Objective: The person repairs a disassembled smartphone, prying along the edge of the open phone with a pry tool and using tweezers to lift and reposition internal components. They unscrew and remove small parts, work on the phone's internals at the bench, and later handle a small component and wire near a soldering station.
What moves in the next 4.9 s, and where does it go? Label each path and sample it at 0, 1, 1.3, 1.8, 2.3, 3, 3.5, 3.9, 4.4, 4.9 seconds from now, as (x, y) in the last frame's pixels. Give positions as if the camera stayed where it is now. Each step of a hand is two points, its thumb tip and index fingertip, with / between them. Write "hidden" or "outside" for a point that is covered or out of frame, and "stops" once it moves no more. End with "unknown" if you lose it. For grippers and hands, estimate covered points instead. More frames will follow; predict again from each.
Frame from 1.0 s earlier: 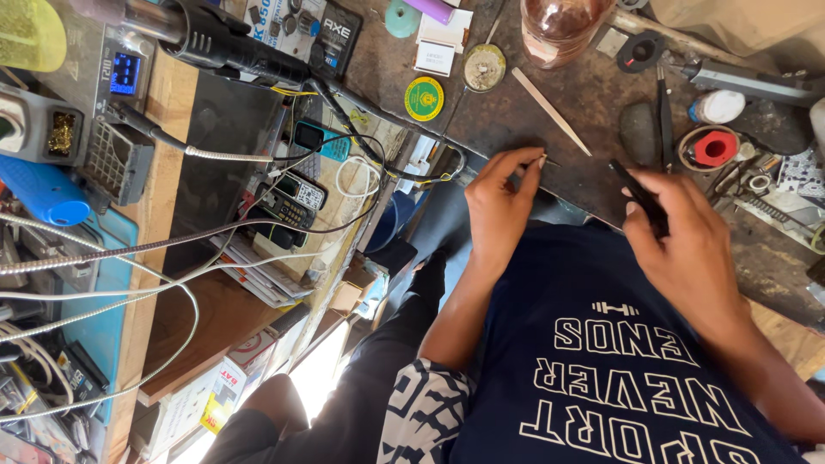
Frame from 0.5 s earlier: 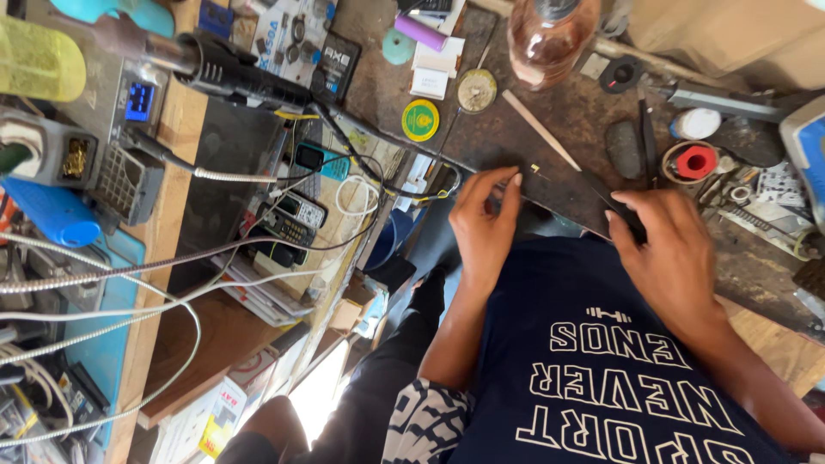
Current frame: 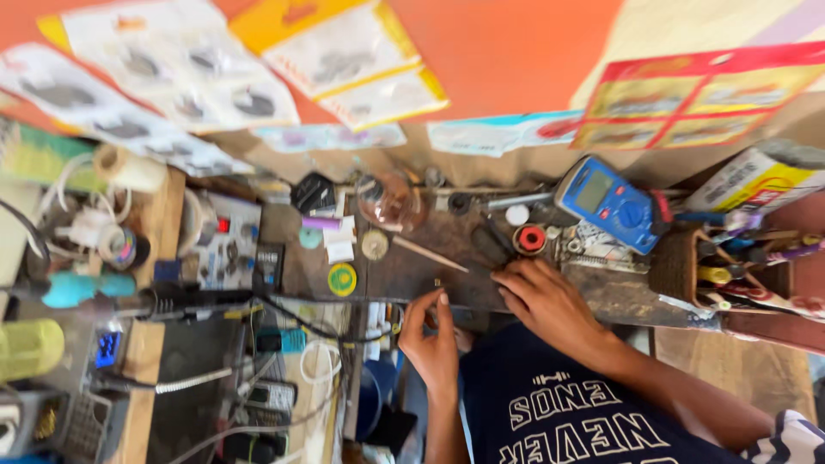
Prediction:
red and gold parts packet: (690, 98) (639, 92) (646, 91) (659, 92) (665, 91) (655, 78) hidden hidden hidden hidden
small black component: hidden hidden hidden hidden hidden hidden (462, 265) (420, 277) stops
left hand: (443, 297)/(440, 291) (593, 154)/(594, 135) (597, 148)/(602, 136) (604, 143)/(614, 134) (606, 141)/(614, 138) (611, 147)/(604, 144) (456, 276)/(445, 267) (417, 287)/(410, 282) (418, 287)/(410, 279) (425, 281)/(418, 272)
right hand: (506, 295)/(498, 277) (654, 153)/(671, 130) (647, 148)/(663, 136) (666, 139)/(675, 125) (659, 149)/(674, 133) (694, 181)/(679, 182) (475, 259)/(471, 243) (434, 273)/(428, 264) stops

